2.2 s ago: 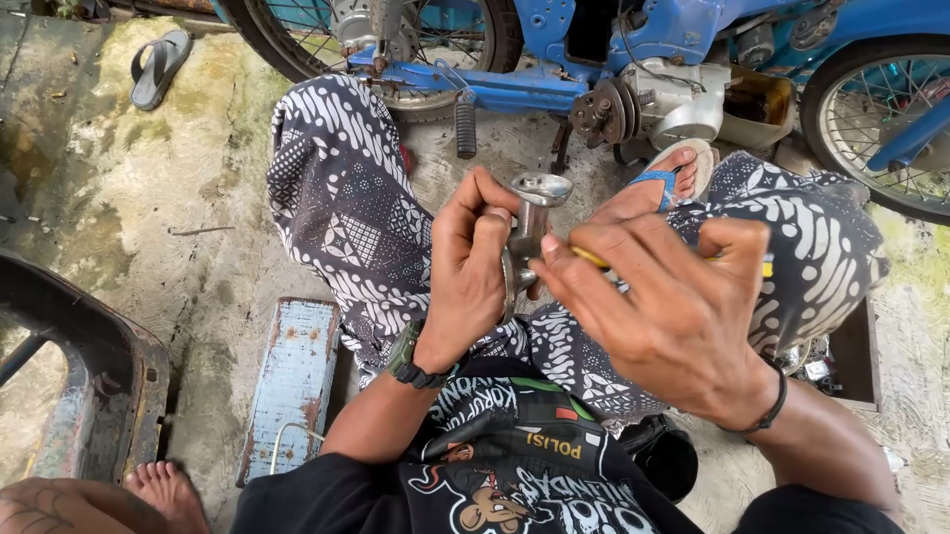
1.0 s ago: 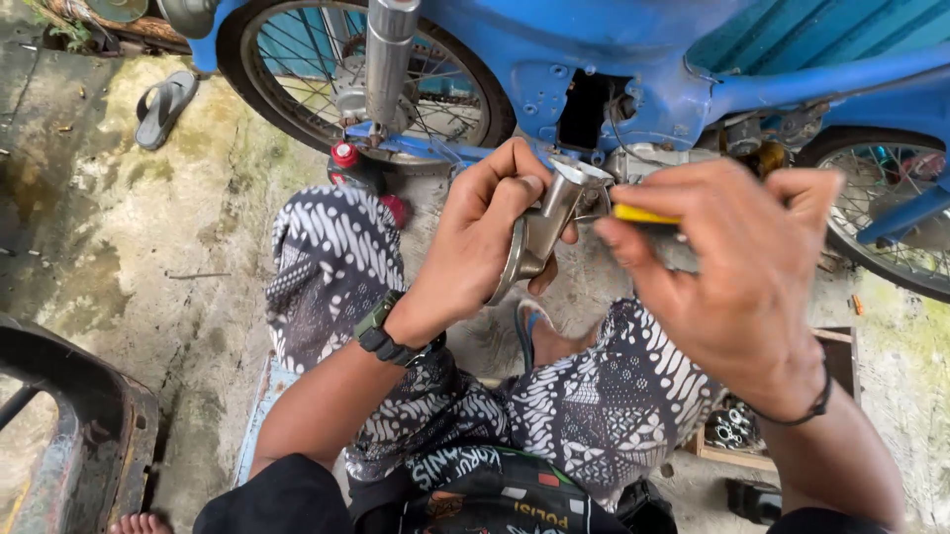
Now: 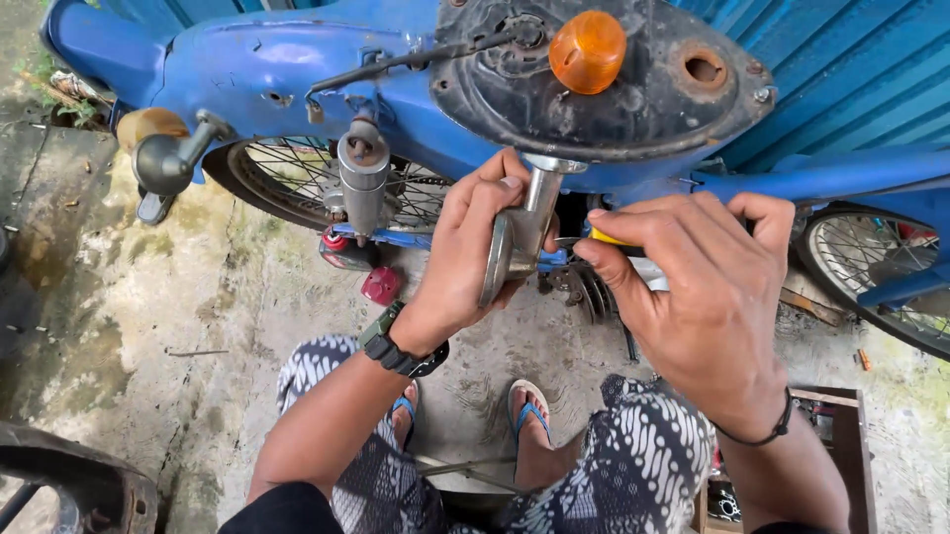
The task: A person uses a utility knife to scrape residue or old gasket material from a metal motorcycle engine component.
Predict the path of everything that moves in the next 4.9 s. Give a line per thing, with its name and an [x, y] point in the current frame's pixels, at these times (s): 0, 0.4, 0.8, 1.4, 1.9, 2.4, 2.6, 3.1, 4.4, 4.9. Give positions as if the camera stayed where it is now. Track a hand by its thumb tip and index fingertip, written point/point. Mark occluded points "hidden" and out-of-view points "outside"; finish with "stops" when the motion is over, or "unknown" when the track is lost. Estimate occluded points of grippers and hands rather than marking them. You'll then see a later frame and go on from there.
silver metal intake manifold pipe: [525, 225] [518, 196] [510, 191] [494, 183] [495, 199] [497, 202] stops
yellow utility knife: [631, 240] [656, 217] [628, 218] [605, 236] [604, 246] [607, 258] [607, 268] [608, 273] [620, 262] [619, 268]
left hand: [510, 185]/[528, 197] [485, 142]/[520, 175] [488, 149]/[503, 172] [465, 136]/[506, 139] [476, 147]/[506, 167] [485, 155]/[509, 178] [490, 160]/[498, 190] [495, 164]/[495, 200] [489, 163]/[490, 197] [484, 164]/[487, 193]
right hand: [576, 238]/[594, 227] [590, 200]/[614, 185] [592, 225]/[584, 173] [579, 237]/[576, 195] [583, 247]/[578, 206] [581, 260]/[575, 217] [583, 269]/[567, 230] [583, 273]/[574, 229] [595, 260]/[584, 218] [588, 264]/[583, 223]

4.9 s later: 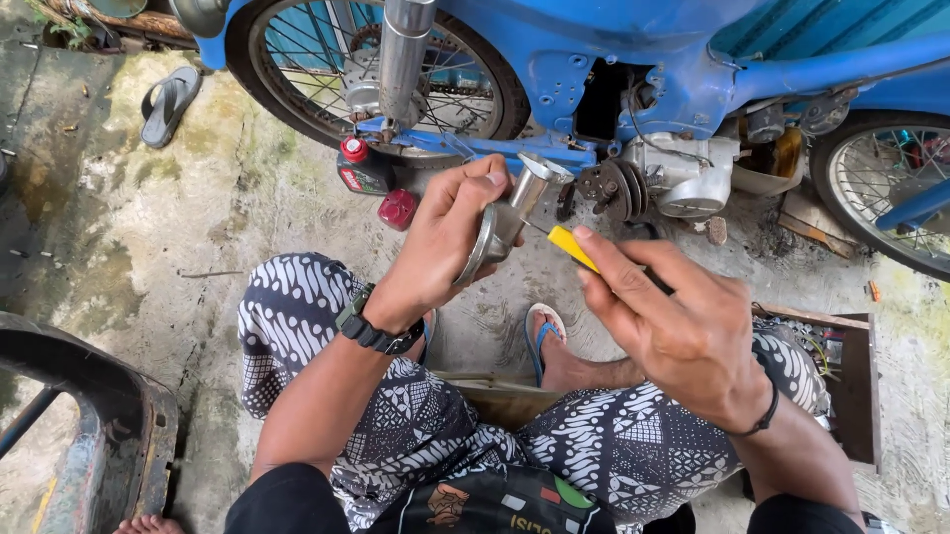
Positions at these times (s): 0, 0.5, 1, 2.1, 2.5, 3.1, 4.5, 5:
silver metal intake manifold pipe: [509, 215] [514, 220] [511, 219] [519, 222] [527, 237] [540, 329] [546, 417] [546, 417]
yellow utility knife: [617, 273] [621, 280] [607, 294] [623, 277] [622, 304] [652, 382] [668, 475] [667, 483]
left hand: [495, 178]/[498, 203] [501, 183]/[504, 208] [497, 185]/[497, 211] [506, 191]/[507, 215] [512, 207]/[510, 235] [523, 297]/[530, 320] [530, 387]/[538, 403] [531, 390]/[538, 405]
right hand: [590, 270]/[585, 231] [591, 280]/[590, 239] [576, 296]/[572, 255] [601, 271]/[590, 228] [591, 302]/[585, 259] [620, 375]/[611, 342] [631, 463]/[623, 437] [628, 466]/[623, 440]

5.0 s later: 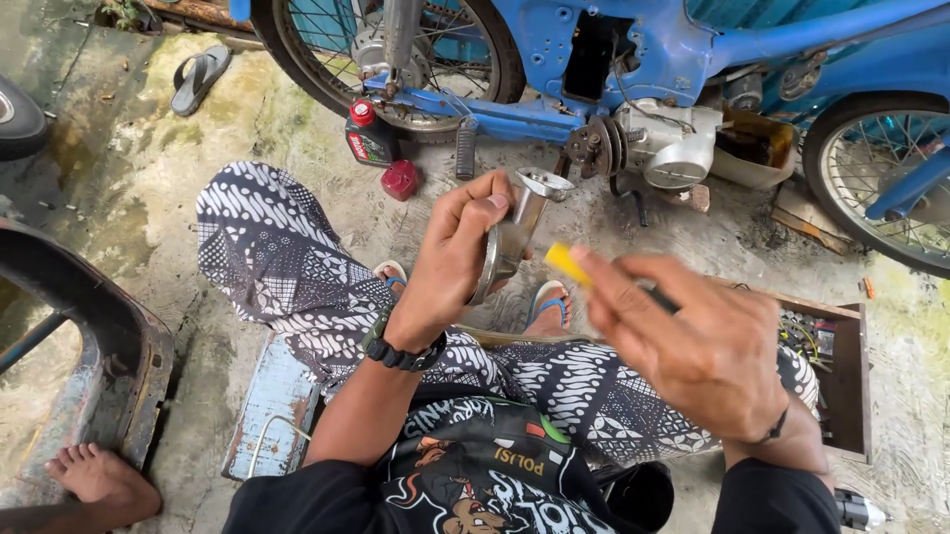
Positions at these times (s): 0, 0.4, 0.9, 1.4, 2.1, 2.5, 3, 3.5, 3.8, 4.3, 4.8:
silver metal intake manifold pipe: [514, 233] [505, 231] [510, 240] [508, 247] [512, 244] [515, 245] [506, 242] [498, 242] [483, 238] [478, 223] [477, 222]
yellow utility knife: [623, 292] [615, 288] [610, 305] [607, 304] [609, 309] [610, 313] [601, 308] [598, 307] [599, 288] [634, 253] [652, 228]
left hand: [500, 202]/[507, 222] [487, 199]/[494, 216] [494, 205]/[495, 234] [489, 214]/[491, 242] [494, 214]/[495, 240] [501, 217]/[499, 239] [491, 214]/[492, 236] [482, 209]/[486, 235] [460, 201]/[474, 229] [441, 202]/[471, 204] [458, 209]/[476, 198]
right hand: [589, 286]/[583, 246] [580, 288]/[568, 244] [582, 299]/[561, 267] [578, 301]/[557, 266] [581, 309]/[566, 274] [584, 310]/[571, 278] [585, 301]/[549, 265] [580, 302]/[539, 263] [576, 283]/[553, 249] [610, 255]/[624, 220] [627, 234]/[654, 200]

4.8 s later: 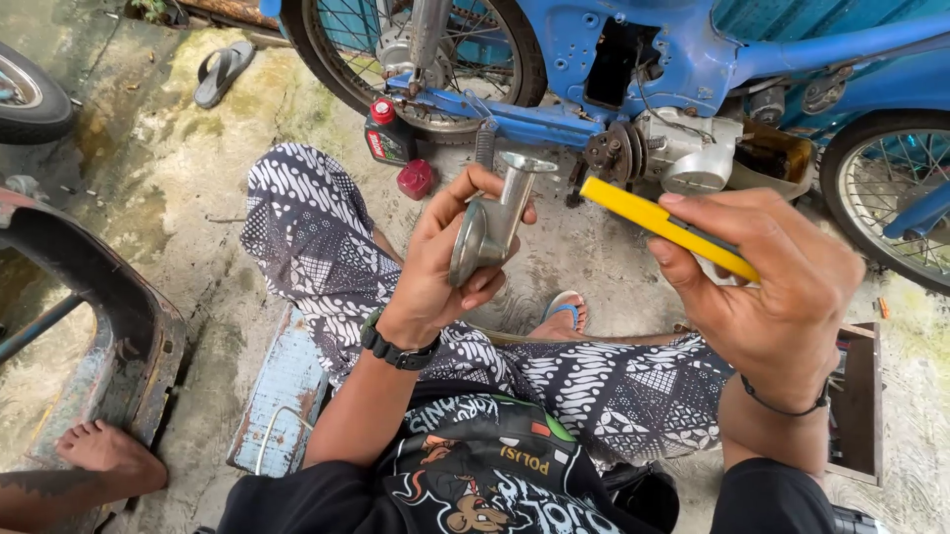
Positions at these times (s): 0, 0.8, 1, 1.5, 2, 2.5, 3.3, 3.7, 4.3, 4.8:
silver metal intake manifold pipe: [499, 220] [488, 213] [493, 216] [513, 226] [491, 216] [485, 220] [469, 215] [483, 230] stops
yellow utility knife: [674, 231] [670, 233] [683, 250] [673, 280] [632, 293] [627, 311] [619, 323] [581, 326] [573, 325] [573, 329]
left hand: [481, 206]/[498, 196] [446, 187]/[487, 191] [437, 193]/[492, 194] [473, 252]/[493, 190] [448, 234]/[483, 187] [435, 218]/[478, 198] [447, 219]/[455, 188] [465, 220]/[471, 196] [471, 224]/[479, 204] [469, 226]/[478, 207]
right hand: [648, 236]/[677, 204] [664, 246]/[719, 215] [667, 274]/[726, 238] [668, 289]/[719, 244] [595, 304]/[627, 262] [583, 333]/[626, 270] [546, 288]/[586, 259] [503, 263]/[522, 257] [494, 249]/[511, 265] [485, 267]/[505, 272]

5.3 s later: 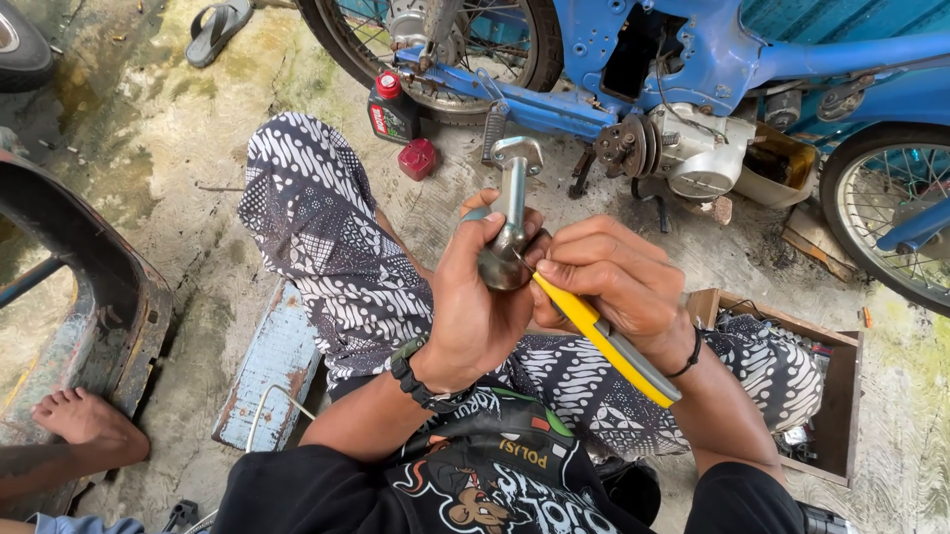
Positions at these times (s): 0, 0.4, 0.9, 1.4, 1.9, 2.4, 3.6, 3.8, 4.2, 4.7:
silver metal intake manifold pipe: [509, 227] [512, 228] [514, 233] [517, 233] [516, 230] [515, 230] [552, 249] [549, 254] [535, 243] [532, 251]
yellow utility knife: [603, 335] [602, 330] [609, 328] [607, 332] [604, 335] [604, 336] [648, 266] [639, 271] [618, 342] [612, 337]
left hand: [499, 217]/[498, 195] [499, 216]/[498, 195] [501, 222]/[500, 201] [504, 223]/[500, 198] [501, 225]/[501, 195] [500, 220]/[497, 192] [509, 224]/[568, 216] [507, 234]/[541, 199] [508, 226]/[515, 212] [510, 233]/[518, 217]
right hand: [521, 254]/[541, 267] [520, 256]/[541, 264] [530, 259]/[554, 260] [529, 260]/[556, 264] [529, 263]/[553, 266] [532, 263]/[552, 266] [598, 192]/[635, 193] [600, 191]/[631, 192] [545, 279]/[564, 275] [539, 258]/[557, 271]

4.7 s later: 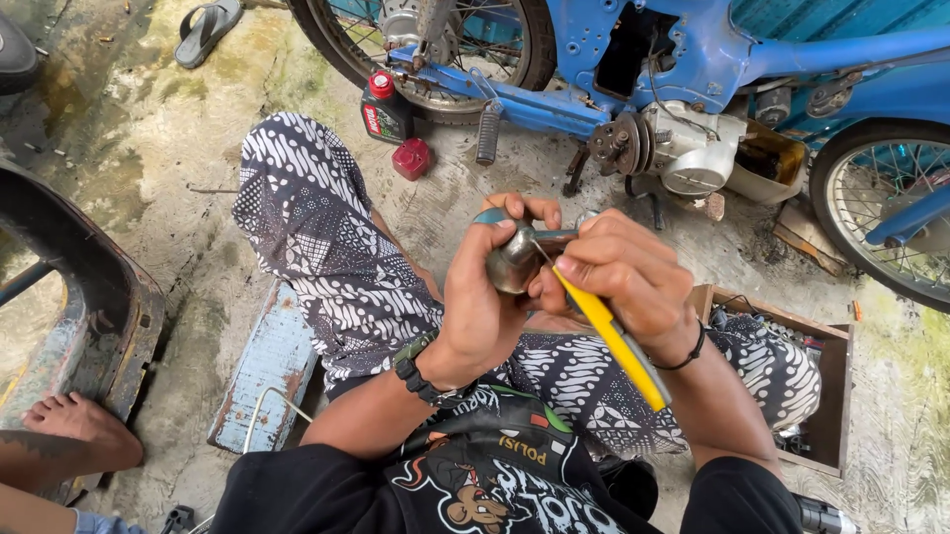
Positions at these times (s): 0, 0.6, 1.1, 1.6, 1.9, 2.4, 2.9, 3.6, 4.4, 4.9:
silver metal intake manifold pipe: [528, 246] [528, 247] [530, 245] [530, 246] [526, 244] [526, 246] [528, 247] [531, 245] [533, 234] [542, 211]
left hand: [506, 228]/[514, 212] [506, 225]/[514, 211] [510, 226]/[517, 211] [508, 221]/[515, 204] [506, 220]/[510, 208] [508, 221]/[514, 212] [507, 223]/[513, 214] [507, 223]/[511, 213] [501, 213]/[500, 210] [513, 197]/[507, 194]
right hand: [535, 252]/[554, 266] [529, 261]/[547, 271] [532, 258]/[546, 272] [534, 261]/[548, 269] [522, 266]/[537, 284] [534, 269]/[545, 280] [541, 262]/[551, 275] [539, 267]/[558, 276] [546, 261]/[570, 268] [549, 246]/[568, 253]

